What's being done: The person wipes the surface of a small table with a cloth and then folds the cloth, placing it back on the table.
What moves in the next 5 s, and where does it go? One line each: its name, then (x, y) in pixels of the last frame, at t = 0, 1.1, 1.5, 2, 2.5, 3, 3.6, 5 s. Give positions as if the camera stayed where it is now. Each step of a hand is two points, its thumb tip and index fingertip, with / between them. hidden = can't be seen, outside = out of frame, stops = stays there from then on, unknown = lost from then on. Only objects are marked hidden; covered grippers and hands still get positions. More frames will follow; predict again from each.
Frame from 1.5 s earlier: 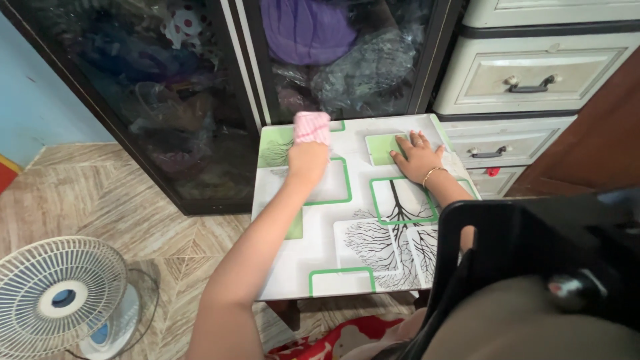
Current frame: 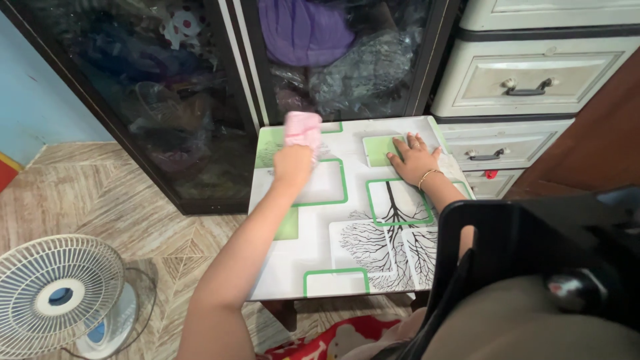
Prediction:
pink checkered cloth: (303, 131) (352, 141) (337, 166) (397, 136) (340, 153) (366, 135) (404, 128) (341, 147)
left hand: (304, 158)/(305, 160) (343, 172)/(343, 168) (327, 157)/(325, 157) (321, 153)/(305, 139) (302, 127)/(281, 106) (307, 149)/(287, 136) stops
right hand: (390, 156)/(395, 138) (388, 157)/(396, 127) (352, 196)/(345, 168) (390, 157)/(403, 149) (355, 178)/(343, 162) (359, 179)/(361, 155) (381, 159)/(389, 138) (348, 190)/(344, 173)

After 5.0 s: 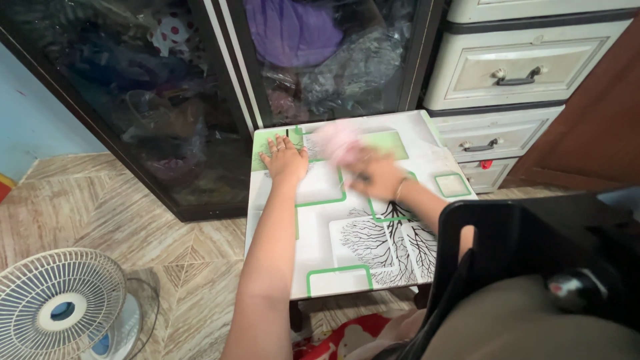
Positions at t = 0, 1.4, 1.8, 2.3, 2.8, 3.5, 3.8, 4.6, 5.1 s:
pink checkered cloth: (338, 144) (317, 181) (427, 122) (340, 150) (325, 166) (321, 133) (282, 132) (264, 138) (310, 133)
left hand: (303, 150)/(282, 137) (303, 150)/(282, 138) (302, 150)/(282, 138) (301, 155)/(284, 138) (304, 152)/(284, 138) (333, 144)/(314, 114) (315, 149)/(300, 128) (296, 146)/(281, 132) (331, 154)/(317, 139)
right hand: (347, 185)/(342, 169) (331, 201)/(343, 197) (420, 139)/(428, 142) (361, 169)/(355, 160) (348, 189)/(349, 175) (368, 169)/(366, 134) (387, 153)/(395, 129) (386, 157)/(389, 141) (387, 144)/(391, 138)

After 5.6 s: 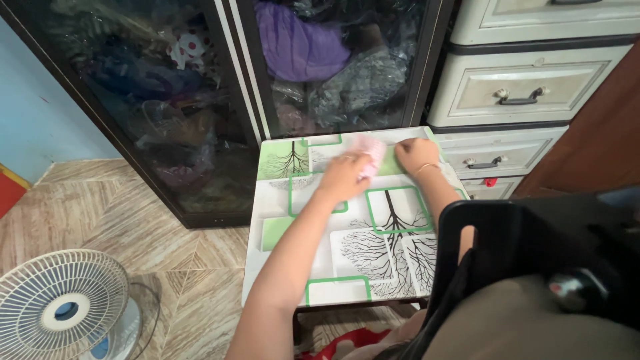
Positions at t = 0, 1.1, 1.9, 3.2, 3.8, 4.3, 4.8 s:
pink checkered cloth: (366, 155) (295, 139) (286, 137) (338, 139) (382, 158) (346, 142) (402, 167)
left hand: (363, 178)/(362, 160) (308, 155)/(297, 140) (303, 150)/(292, 138) (338, 160)/(343, 148) (381, 176)/(389, 171) (354, 166)/(343, 147) (399, 176)/(407, 171)
right hand: (396, 148)/(398, 150) (388, 155)/(387, 146) (388, 152)/(387, 143) (389, 152)/(389, 142) (389, 160)/(394, 143) (391, 154)/(389, 144) (393, 154)/(394, 147)

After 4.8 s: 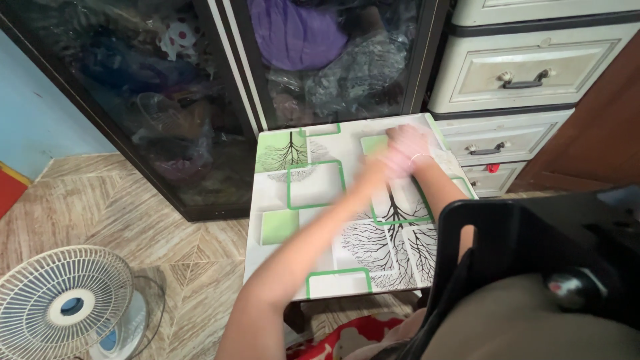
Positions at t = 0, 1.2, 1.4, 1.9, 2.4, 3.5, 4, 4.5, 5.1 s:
pink checkered cloth: (402, 155) (417, 206) (351, 155) (411, 180) (287, 132) (278, 136) (403, 177) (406, 184) (277, 130)
left hand: (399, 165)/(407, 159) (406, 205)/(424, 198) (333, 155)/(338, 154) (390, 190)/(407, 186) (294, 147)/(292, 136) (289, 142)/(289, 143) (390, 188)/(407, 177) (394, 194)/(412, 180) (288, 148)/(284, 136)
right hand: (392, 142)/(393, 134) (392, 144)/(390, 130) (390, 142)/(388, 130) (389, 148)/(388, 130) (394, 143)/(389, 129) (392, 142)/(388, 130) (392, 147)/(390, 131) (391, 142)/(392, 127) (382, 144)/(381, 113)

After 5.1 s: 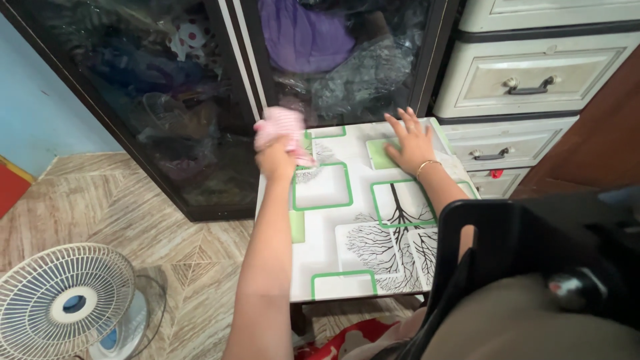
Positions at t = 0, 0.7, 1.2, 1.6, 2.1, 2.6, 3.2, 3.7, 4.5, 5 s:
pink checkered cloth: (283, 132) (327, 157) (348, 131) (333, 152) (337, 153) (334, 156) (331, 174) (352, 146) (378, 131) (342, 145)
left hand: (293, 150)/(289, 138) (297, 147)/(305, 129) (333, 154)/(331, 148) (328, 153)/(324, 141) (314, 127)/(320, 150) (325, 147)/(324, 145) (328, 154)/(328, 148) (286, 145)/(279, 136) (303, 153)/(296, 140) (310, 150)/(290, 138)
right hand: (388, 147)/(388, 117) (339, 174)/(328, 153) (364, 143)/(366, 133) (349, 178)/(336, 162) (342, 168)/(347, 144) (355, 146)/(355, 141) (347, 159)/(340, 137) (355, 163)/(368, 134) (370, 149)/(375, 128) (339, 168)/(337, 145)

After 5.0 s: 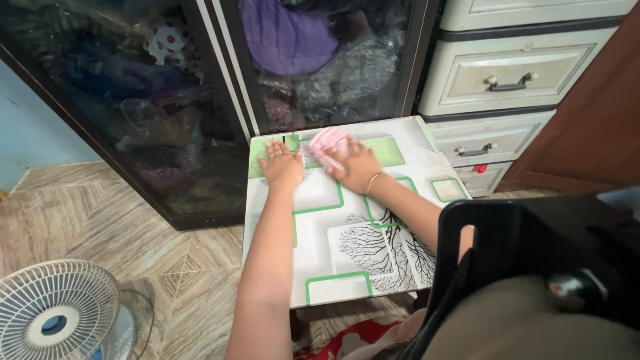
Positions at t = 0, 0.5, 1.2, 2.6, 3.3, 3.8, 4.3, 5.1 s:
pink checkered cloth: (330, 146) (414, 121) (406, 121) (358, 131) (325, 149) (359, 129) (407, 118) (403, 118)
left hand: (299, 152)/(278, 141) (290, 153)/(272, 141) (298, 154)/(278, 140) (325, 157)/(298, 139) (302, 157)/(296, 145) (318, 150)/(295, 125) (322, 151)/(296, 125) (316, 156)/(297, 138)
right hand: (328, 169)/(325, 146) (395, 136)/(407, 117) (389, 136)/(399, 116) (357, 152)/(355, 132) (338, 170)/(324, 153) (351, 154)/(353, 131) (393, 135)/(402, 115) (387, 136)/(401, 115)

